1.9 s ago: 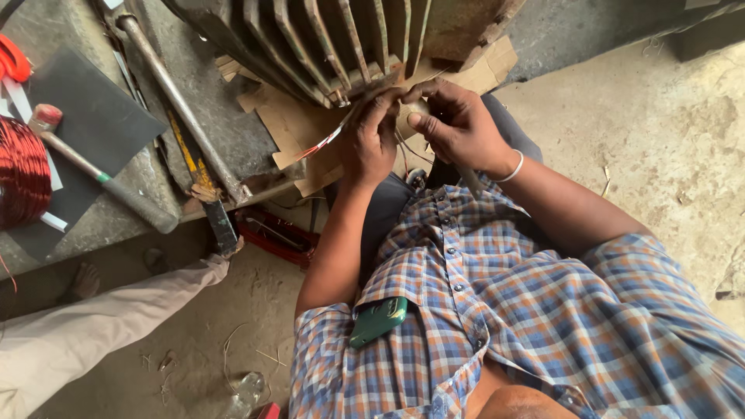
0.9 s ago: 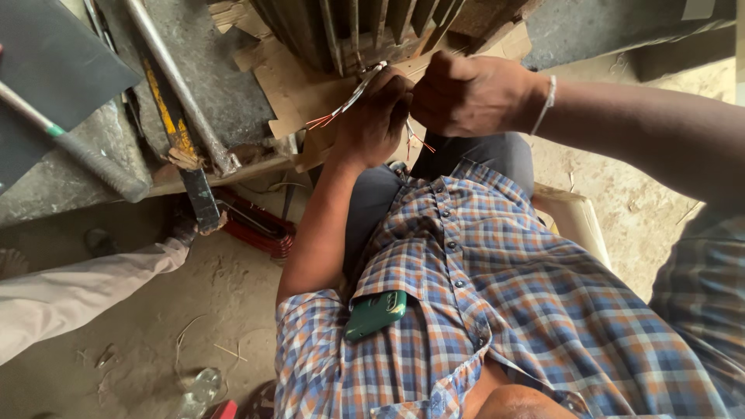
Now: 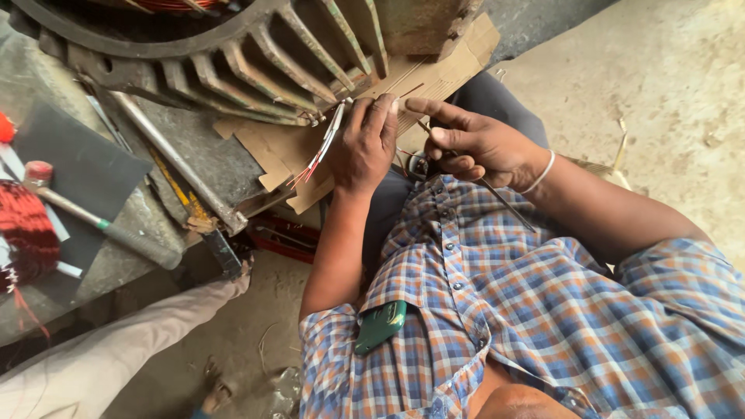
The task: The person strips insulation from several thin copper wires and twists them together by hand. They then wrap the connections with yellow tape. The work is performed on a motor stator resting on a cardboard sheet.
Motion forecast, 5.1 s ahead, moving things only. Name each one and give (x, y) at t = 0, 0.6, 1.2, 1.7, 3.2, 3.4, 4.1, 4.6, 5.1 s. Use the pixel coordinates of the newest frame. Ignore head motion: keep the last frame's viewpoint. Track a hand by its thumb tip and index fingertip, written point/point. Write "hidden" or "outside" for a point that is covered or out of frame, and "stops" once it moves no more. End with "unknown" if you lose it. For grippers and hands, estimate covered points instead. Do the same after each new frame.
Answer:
flat hacksaw blade with yellow tip: (477, 177) (455, 175) (472, 182) (454, 175) (511, 94) (470, 87) (549, 107) (475, 160) (466, 180)
white-sleeved copper lead wires: (387, 107) (387, 111) (381, 114) (377, 124) (377, 134) (376, 136) (379, 134) (380, 136) (380, 129)
left hand: (395, 108)/(391, 95) (390, 112)/(386, 100) (391, 112)/(386, 103) (375, 122)/(380, 107) (389, 123)/(386, 117) (378, 131)/(381, 122) (381, 135)/(386, 123) (388, 130)/(385, 124) (384, 124)/(385, 115)
right hand: (439, 134)/(411, 106) (419, 107)/(402, 100) (432, 109)/(418, 80) (409, 123)/(388, 108) (437, 123)/(445, 109) (404, 142)/(418, 106) (479, 144)/(480, 120) (454, 158)/(434, 130) (421, 126)/(397, 115)

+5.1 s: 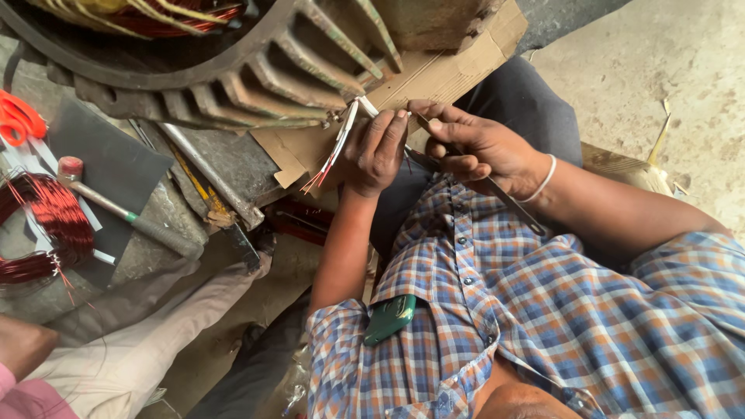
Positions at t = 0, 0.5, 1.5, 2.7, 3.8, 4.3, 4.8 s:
flat hacksaw blade with yellow tip: (484, 179) (556, 197) (486, 172) (443, 115) (431, 128) (443, 136) (467, 168)
left hand: (399, 118)/(401, 110) (398, 121)/(402, 111) (404, 119)/(397, 115) (395, 108)/(393, 103) (377, 109)/(368, 102) (375, 106)/(368, 104) (394, 118)/(392, 113)
right hand: (438, 122)/(414, 109) (506, 95)/(480, 79) (436, 144)/(423, 112) (407, 111)/(414, 108) (402, 154)/(393, 115) (420, 155)/(421, 125) (419, 144)/(402, 107)

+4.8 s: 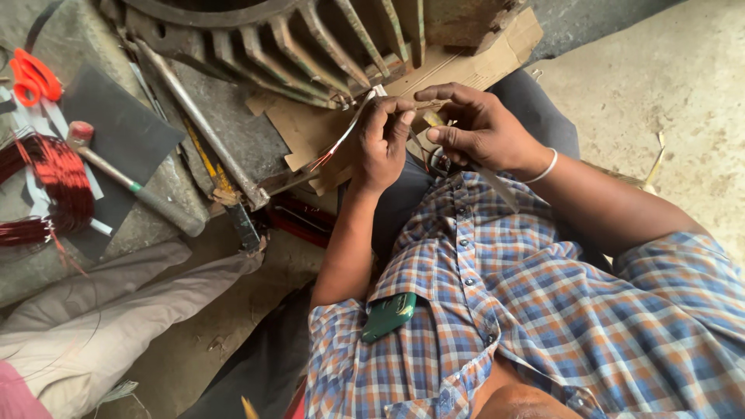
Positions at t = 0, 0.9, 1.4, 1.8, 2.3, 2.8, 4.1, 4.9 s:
flat hacksaw blade with yellow tip: (475, 165) (498, 121) (499, 97) (471, 79) (489, 151) (484, 181) (500, 110) (462, 131)
right hand: (431, 137)/(417, 101) (500, 116)/(488, 96) (449, 128)/(455, 107) (431, 127)/(422, 113) (468, 149)/(451, 123) (449, 113)/(428, 113) (477, 120)/(474, 93) (445, 145)/(438, 127)

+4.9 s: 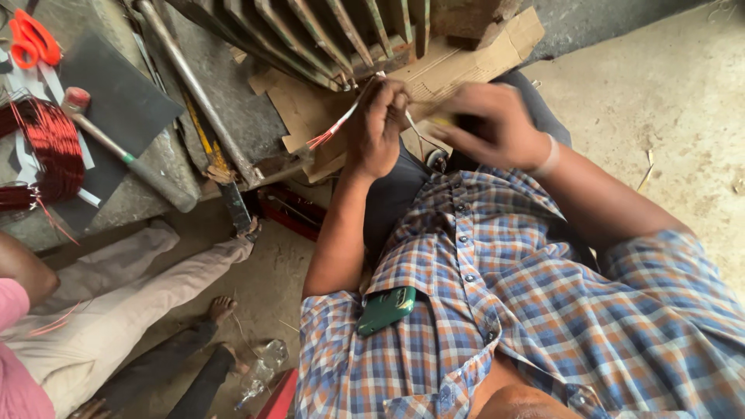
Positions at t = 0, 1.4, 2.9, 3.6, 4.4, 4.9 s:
flat hacksaw blade with yellow tip: (460, 122) (483, 167) (504, 148) (517, 137) (567, 111) (498, 88)
white-sleeved copper lead wires: (403, 107) (411, 94) (410, 108) stops
left hand: (404, 93)/(406, 99) (420, 96)/(421, 84) (409, 112)/(423, 104) (411, 113)/(426, 105) (420, 122)/(432, 104) (415, 117)/(427, 104)
right hand: (442, 135)/(437, 117) (441, 114)/(430, 98) (475, 151)/(479, 146) (476, 144)/(491, 135) (482, 154)/(504, 132) (428, 131)/(452, 115)

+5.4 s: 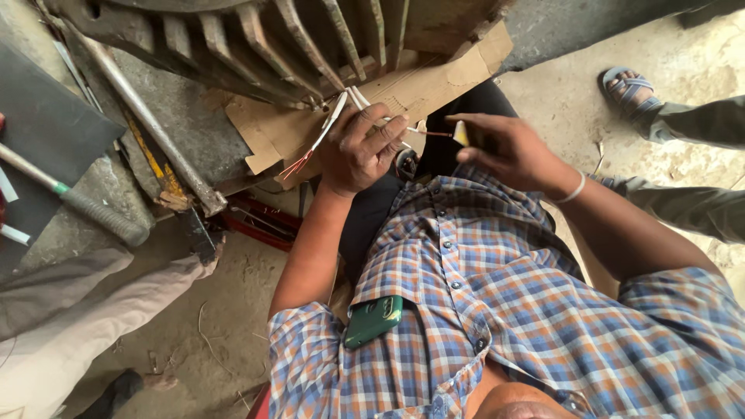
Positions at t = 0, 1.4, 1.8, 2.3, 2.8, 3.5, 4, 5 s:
flat hacksaw blade with yellow tip: (480, 140) (472, 195) (533, 167) (528, 86) (455, 48) (445, 112) (489, 126) (454, 128)
white-sleeved copper lead wires: (390, 123) (385, 123) (387, 124) (385, 129) (385, 127) (385, 128) (385, 127) (371, 119)
left hand: (403, 131)/(402, 121) (405, 127)/(399, 120) (405, 131)/(400, 122) (395, 131)/(392, 126) (392, 126)/(390, 122) (397, 130)/(392, 126) (387, 136)/(399, 125) (374, 110)/(372, 109)
right hand: (458, 157)/(449, 121) (438, 134)/(416, 119) (538, 94)/(519, 80) (464, 133)/(467, 113) (415, 125)/(437, 121) (426, 103)/(422, 125) (463, 144)/(456, 100) (432, 151)/(425, 109)

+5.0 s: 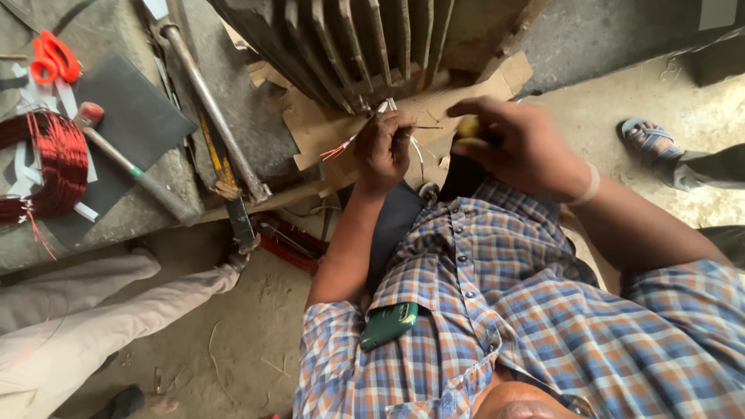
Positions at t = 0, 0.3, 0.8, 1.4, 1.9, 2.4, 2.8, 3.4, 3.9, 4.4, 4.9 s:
flat hacksaw blade with yellow tip: (481, 132) (435, 138) (453, 135) (489, 131) (468, 181) (484, 189) (541, 170) (501, 172) (475, 191) (542, 130) (481, 97)
white-sleeved copper lead wires: (406, 128) (405, 126) (409, 126) (408, 131) (407, 124) (419, 121) (418, 120) (423, 119) (420, 122) (421, 130) (417, 130)
left hand: (409, 121)/(408, 119) (404, 123)/(405, 120) (411, 126)/(410, 121) (411, 125)/(411, 124) (410, 120)/(413, 110) (429, 122)/(420, 119) (429, 120)/(422, 119) (438, 123)/(434, 119) (436, 124)/(434, 119) (427, 138)/(430, 133) (427, 137)/(427, 137)
right hand: (460, 152)/(455, 115) (416, 154)/(411, 136) (436, 154)/(428, 127) (471, 151)/(475, 131) (425, 148)/(418, 130) (448, 153)/(443, 114) (500, 124)/(500, 102) (488, 128)/(487, 111) (447, 144)/(444, 126) (519, 132)/(513, 122) (452, 133)/(461, 129)

